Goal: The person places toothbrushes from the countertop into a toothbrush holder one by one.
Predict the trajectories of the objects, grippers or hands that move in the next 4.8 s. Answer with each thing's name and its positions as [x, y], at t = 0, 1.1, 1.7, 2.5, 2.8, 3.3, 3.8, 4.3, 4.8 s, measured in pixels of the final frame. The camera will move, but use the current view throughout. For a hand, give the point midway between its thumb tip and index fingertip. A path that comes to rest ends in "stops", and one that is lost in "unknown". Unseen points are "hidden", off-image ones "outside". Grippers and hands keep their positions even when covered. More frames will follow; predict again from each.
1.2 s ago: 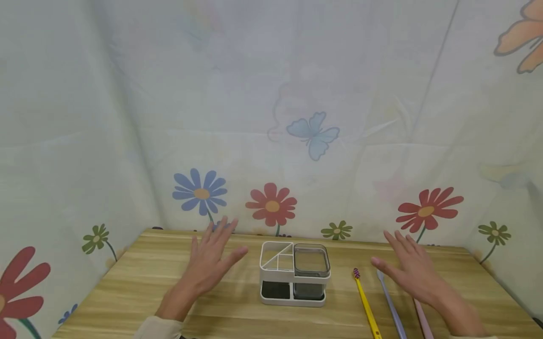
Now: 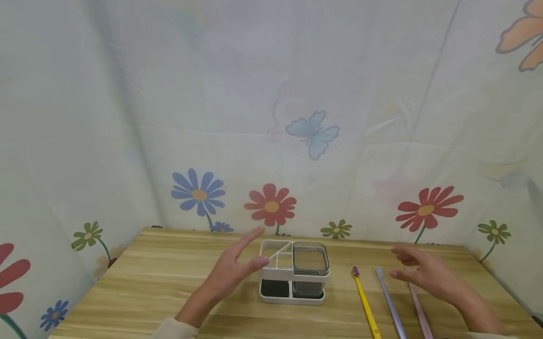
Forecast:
pink toothbrush: [418, 308] [418, 308] [418, 308] [418, 308] [418, 307] [418, 304] [415, 291] [413, 279] [404, 265]
right hand: [381, 259] [395, 269] [398, 278] stops

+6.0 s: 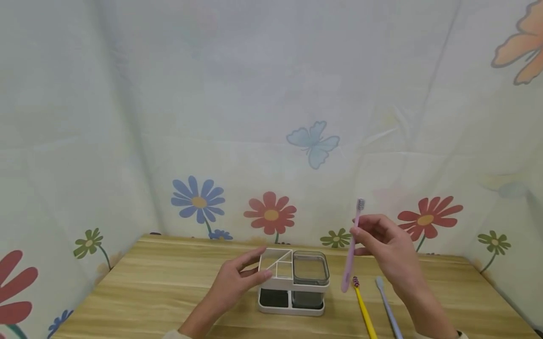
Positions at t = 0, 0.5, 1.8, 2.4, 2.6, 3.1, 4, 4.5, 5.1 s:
pink toothbrush: [351, 247] [320, 241] [293, 239] [288, 245] [286, 253] [284, 260] [284, 265] stops
right hand: [345, 225] [315, 222] [287, 223] [281, 231] [280, 235] [278, 244] stops

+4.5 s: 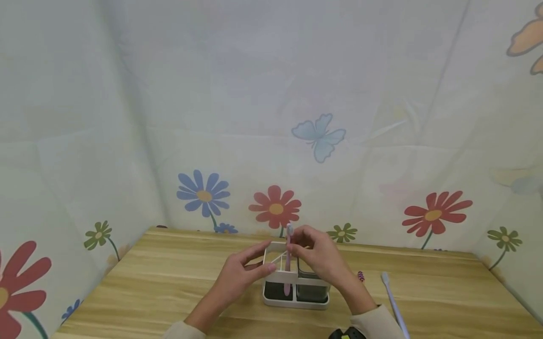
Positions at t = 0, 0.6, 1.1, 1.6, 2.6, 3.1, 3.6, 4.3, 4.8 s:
right hand: [281, 241] [281, 241] [291, 237] [306, 229] [345, 246] [360, 252] [374, 258] [375, 275] [376, 282]

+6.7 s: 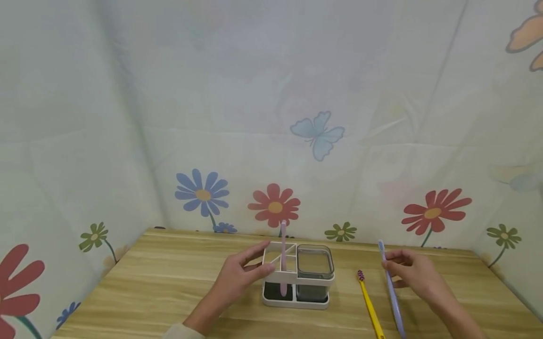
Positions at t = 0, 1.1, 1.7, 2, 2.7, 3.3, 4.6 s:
lavender-blue toothbrush: [391, 287] [378, 262] [365, 254] [355, 246] [313, 229] [298, 232] [293, 257]
right hand: [375, 257] [374, 235] [361, 230] [351, 222] [314, 208] [299, 211] [287, 239]

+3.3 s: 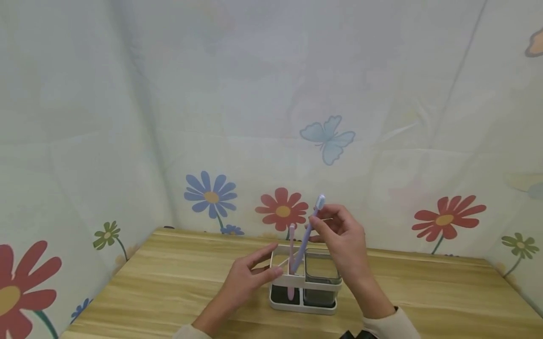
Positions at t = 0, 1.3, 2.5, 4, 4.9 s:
lavender-blue toothbrush: [306, 236] [300, 261] [301, 256] stops
right hand: [307, 215] [294, 243] [325, 227] [364, 278] [365, 296]

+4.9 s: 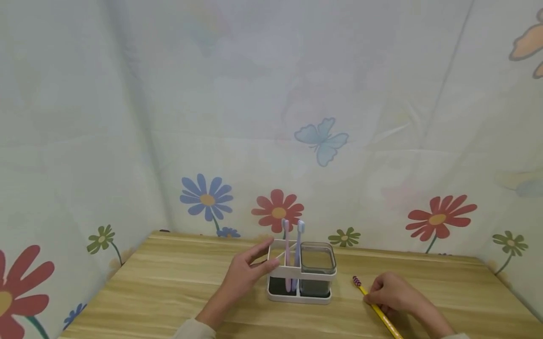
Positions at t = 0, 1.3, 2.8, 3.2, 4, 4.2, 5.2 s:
yellow toothbrush: [378, 312] [369, 281] [337, 254] [322, 241] [305, 230] [304, 231] [302, 234]
right hand: [361, 296] [357, 253] [339, 228] [324, 217] [309, 209] [307, 210] [306, 216]

